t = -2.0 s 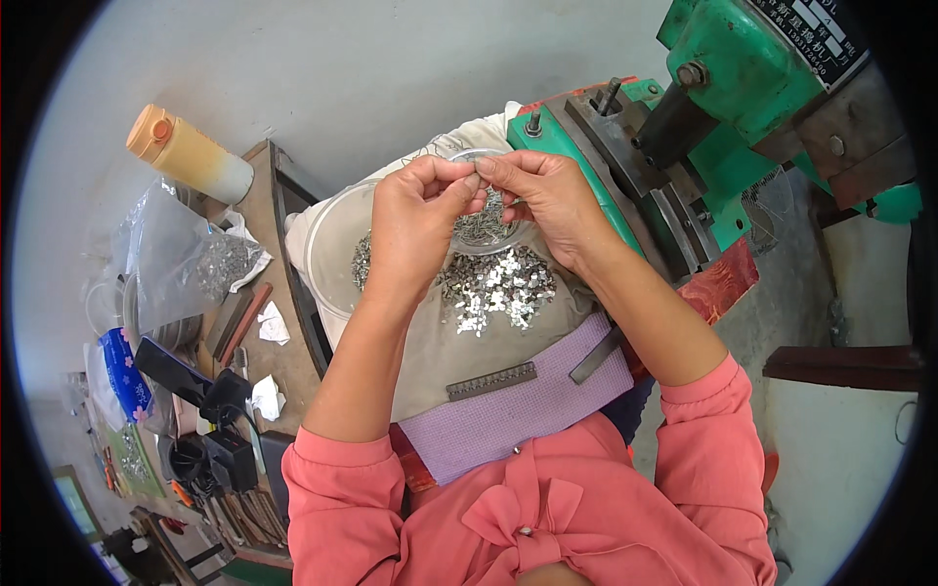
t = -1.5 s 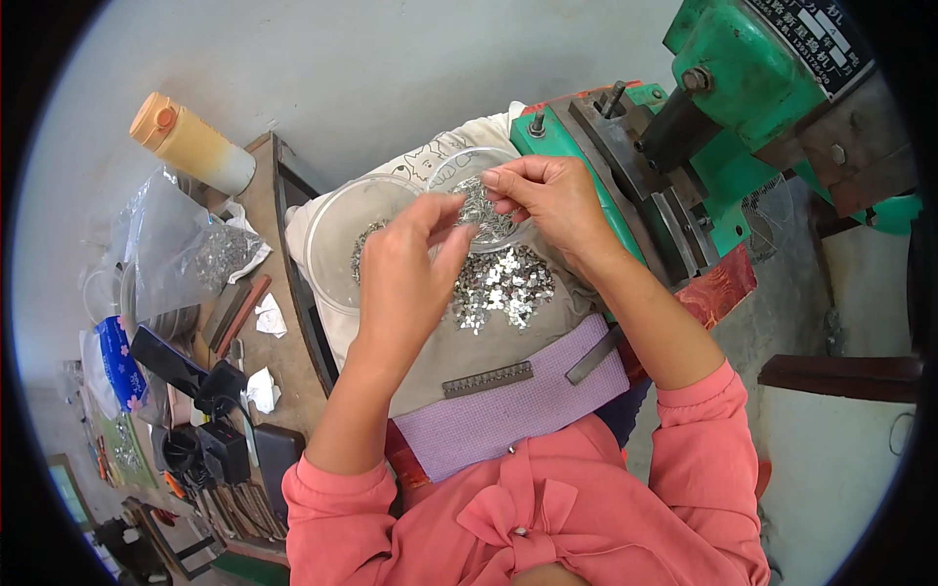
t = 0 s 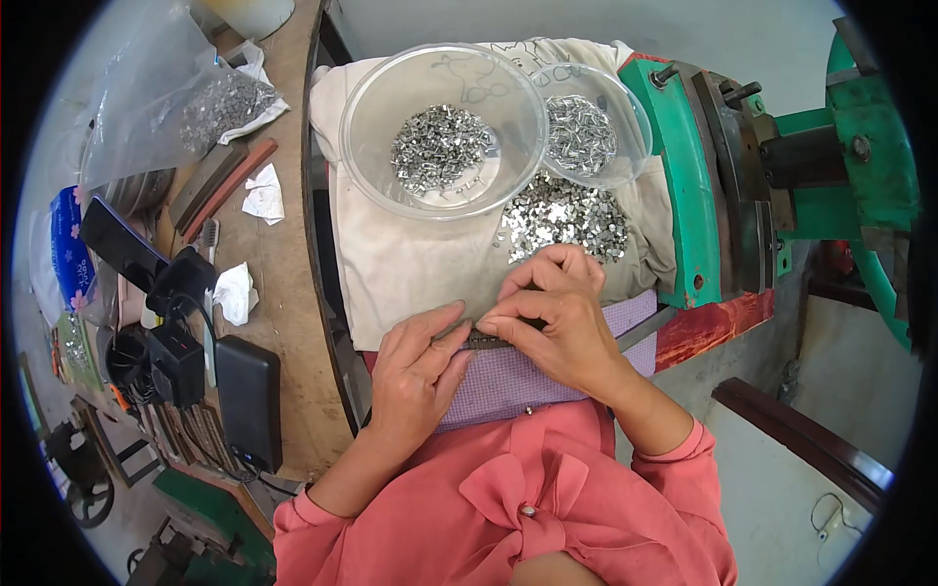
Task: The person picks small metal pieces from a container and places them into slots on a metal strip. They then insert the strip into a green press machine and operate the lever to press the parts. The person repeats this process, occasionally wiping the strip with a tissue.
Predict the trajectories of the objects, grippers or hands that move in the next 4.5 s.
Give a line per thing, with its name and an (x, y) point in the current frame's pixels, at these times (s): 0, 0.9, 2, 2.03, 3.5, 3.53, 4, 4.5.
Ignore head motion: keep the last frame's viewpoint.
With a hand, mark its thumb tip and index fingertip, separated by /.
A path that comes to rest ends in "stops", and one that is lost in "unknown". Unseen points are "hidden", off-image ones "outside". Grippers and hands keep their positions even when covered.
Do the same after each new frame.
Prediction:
right hand: (487, 330)/(493, 319) (486, 335)/(491, 321) (493, 335)/(502, 322) (493, 335)/(501, 323) (522, 335)/(530, 321) (521, 335)/(528, 320) (532, 332)/(541, 318) (541, 334)/(551, 318)

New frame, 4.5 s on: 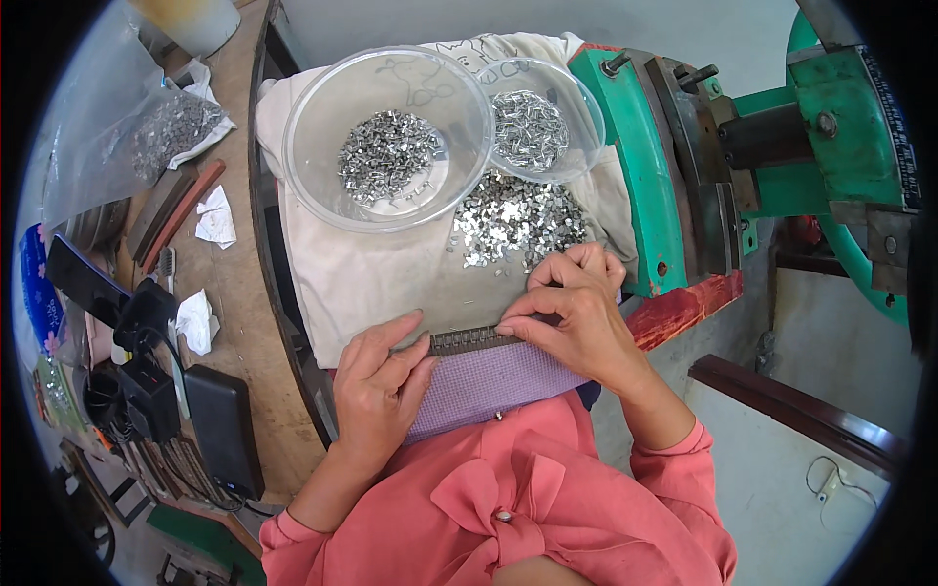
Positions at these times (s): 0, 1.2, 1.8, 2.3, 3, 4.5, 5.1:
flat metal bar: (627, 308) hidden hidden hidden hidden hidden (599, 331)
right hand: (505, 335)/(514, 318) (523, 330)/(531, 318) (528, 328)/(530, 317) (517, 327)/(521, 313) (458, 336)/(459, 326) (522, 330)/(527, 319) (582, 350)/(586, 334)

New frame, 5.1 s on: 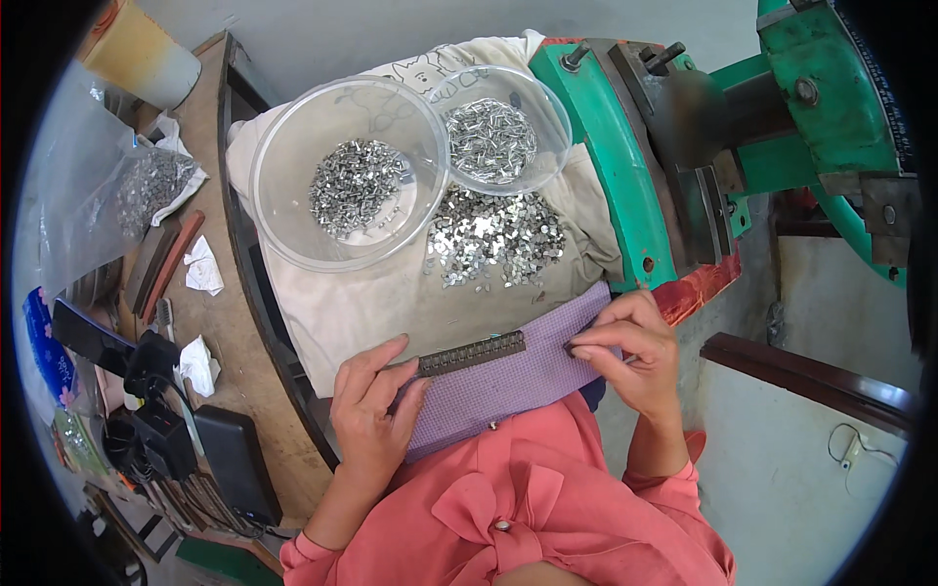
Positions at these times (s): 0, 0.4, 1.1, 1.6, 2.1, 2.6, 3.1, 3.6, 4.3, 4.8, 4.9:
right hand: (575, 354)/(578, 338) (596, 349)/(603, 312) (605, 338)/(610, 306) (602, 338)/(608, 310) (599, 345)/(609, 325) (532, 358)/(539, 348) (535, 357)/(543, 350) (568, 351)/(578, 341) (607, 342)/(618, 313) (603, 346)/(613, 322) (584, 348)/(593, 326)

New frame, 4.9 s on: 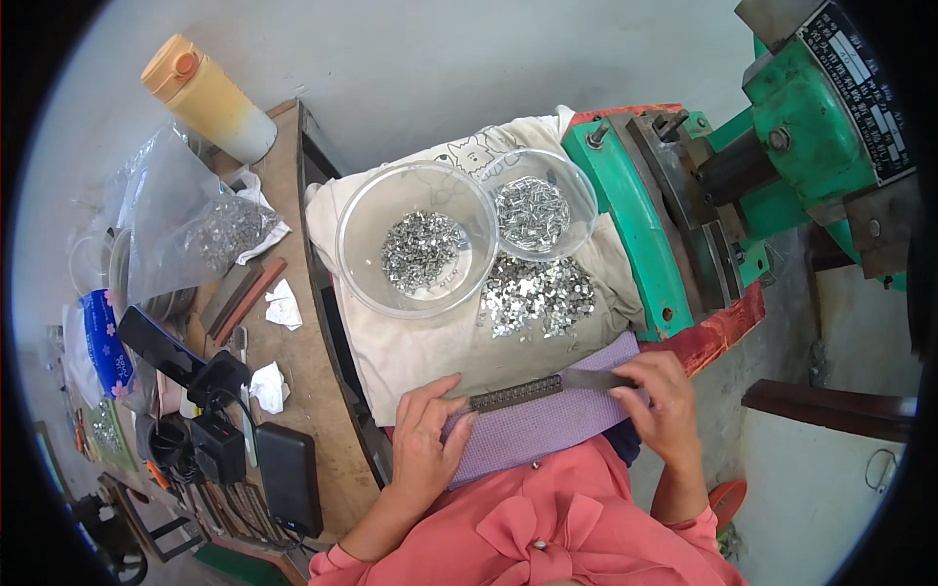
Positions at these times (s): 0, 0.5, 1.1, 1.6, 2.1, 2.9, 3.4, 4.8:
slotted metal strip: (514, 394) (498, 403) (508, 405) (505, 404) (507, 411) (715, 270) hidden (708, 271)
flat metal bar: (602, 379) (505, 398) (514, 396) (517, 395) (519, 407) (733, 289) (732, 321) (715, 273)
left hand: (468, 418)/(460, 405) (463, 407)/(453, 408) (470, 416)/(459, 415) (472, 418)/(459, 400) (468, 425)/(469, 406) (702, 263)/(719, 248) (709, 283)/(724, 274) (682, 310)/(716, 282)
right hand: (613, 391)/(621, 371) (534, 406)/(529, 385) (540, 408)/(538, 378) (547, 401)/(552, 374) (545, 414)/(544, 390) (730, 318)/(749, 308) (725, 346)/(741, 344) (724, 256)/(714, 259)

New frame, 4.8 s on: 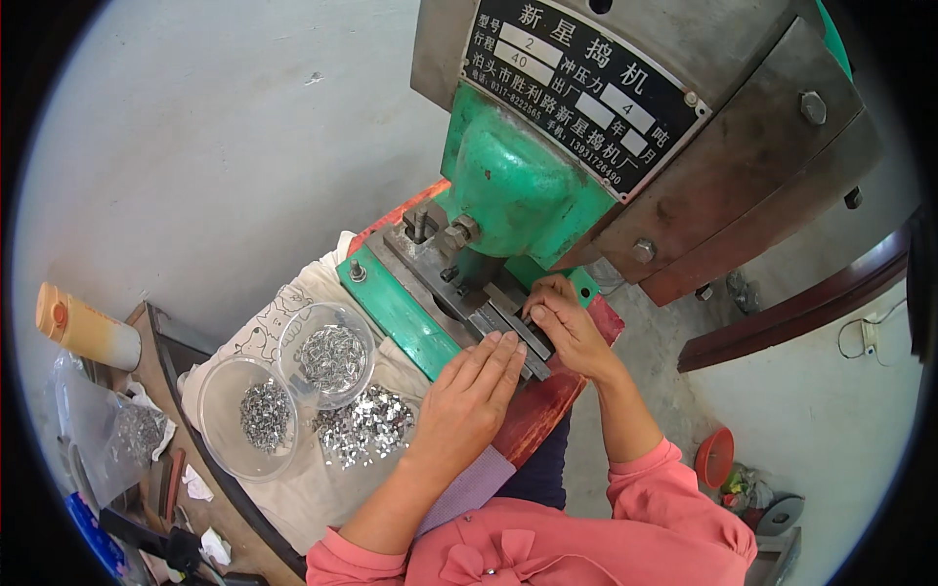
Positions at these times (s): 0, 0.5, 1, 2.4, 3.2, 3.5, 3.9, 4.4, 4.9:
slotted metal strip: (509, 340) (500, 341) (494, 334) (475, 301) (471, 302) (491, 335) (488, 341) (501, 332) hidden
flat metal bar: (516, 340) (507, 336) (503, 328) (492, 311) (485, 310) (503, 329) (500, 336) (526, 319) hidden
green press handwheel: (835, 51) (835, 51) (818, 179) hidden hidden hidden hidden hidden (572, 311)
left hand: (496, 387)/(519, 348) (509, 387)/(461, 309) (505, 371)/(455, 305) (485, 317)/(433, 255) (487, 319)/(433, 256) (500, 361)/(452, 294) (504, 374)/(456, 308) (525, 368)/(468, 291) (534, 319)/(490, 280)
right hand: (529, 312)/(525, 315) (696, 263)/(719, 241) (815, 141)/(810, 139) (833, 107)/(828, 98) (805, 168)/(811, 155) (826, 139)/(824, 127) (785, 175)/(791, 170) (543, 292)/(537, 295) (574, 326)/(575, 316)

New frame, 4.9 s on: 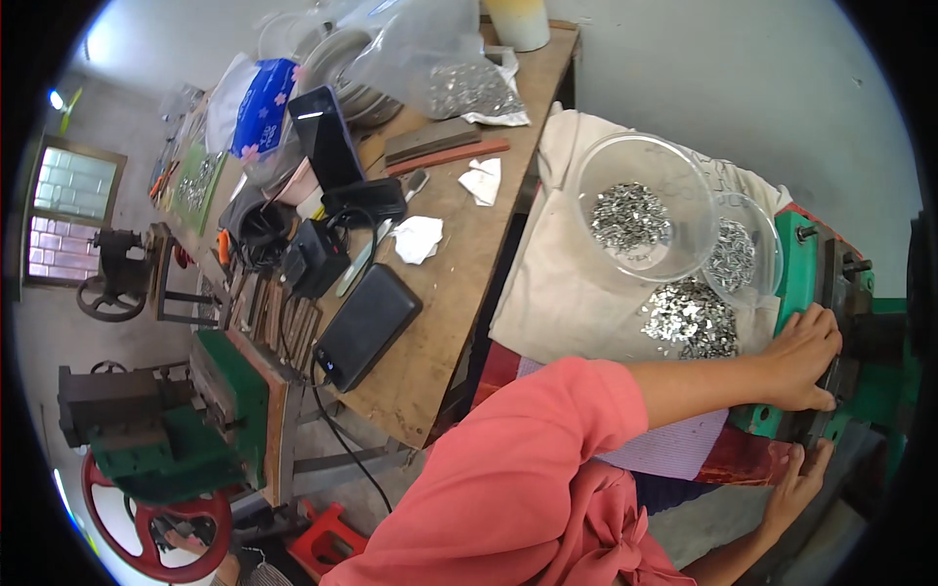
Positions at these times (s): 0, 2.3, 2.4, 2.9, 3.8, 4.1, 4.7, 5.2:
left hand: (817, 410)/(829, 351) (571, 418)/(569, 404) (567, 410)/(569, 395) (585, 379)/(590, 372) (613, 361)/(616, 352) (601, 362)/(603, 354) (591, 365)/(597, 360) (732, 255)/(744, 252)
right hand: (808, 445)/(811, 439) (643, 419)/(657, 410) (635, 414)/(646, 409) (629, 410)/(640, 405) (630, 406)/(639, 404) (638, 400)/(651, 395) (624, 409)/(630, 406) (745, 306)/(752, 301)

